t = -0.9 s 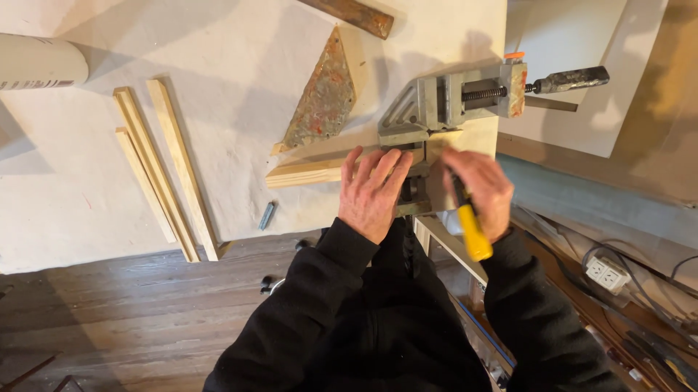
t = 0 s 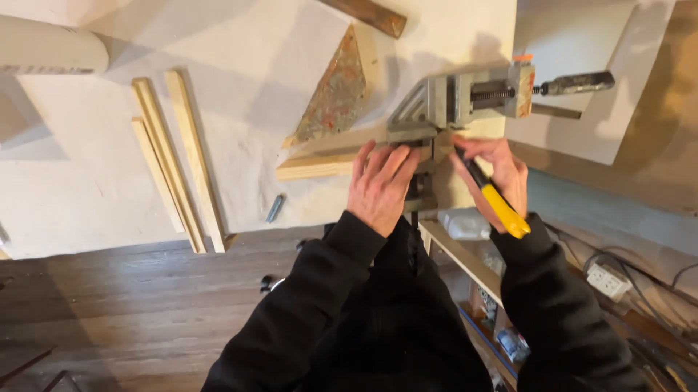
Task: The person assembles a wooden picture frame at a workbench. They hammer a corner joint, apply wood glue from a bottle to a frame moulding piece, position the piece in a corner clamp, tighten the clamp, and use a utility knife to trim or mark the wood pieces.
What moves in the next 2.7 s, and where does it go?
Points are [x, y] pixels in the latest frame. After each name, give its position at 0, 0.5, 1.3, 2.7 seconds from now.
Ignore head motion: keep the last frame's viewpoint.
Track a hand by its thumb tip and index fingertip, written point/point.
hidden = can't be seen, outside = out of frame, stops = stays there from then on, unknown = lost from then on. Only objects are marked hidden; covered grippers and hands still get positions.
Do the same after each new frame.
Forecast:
yellow and black utility knife: [490, 193] [489, 208] [507, 243] [106, 232]
left hand: [404, 179]/[416, 152] [403, 179]/[418, 152] [431, 257]/[420, 250] [200, 205]/[163, 190]
right hand: [452, 168]/[463, 161] [464, 167]/[476, 161] [461, 245]/[475, 230] [209, 229]/[200, 218]

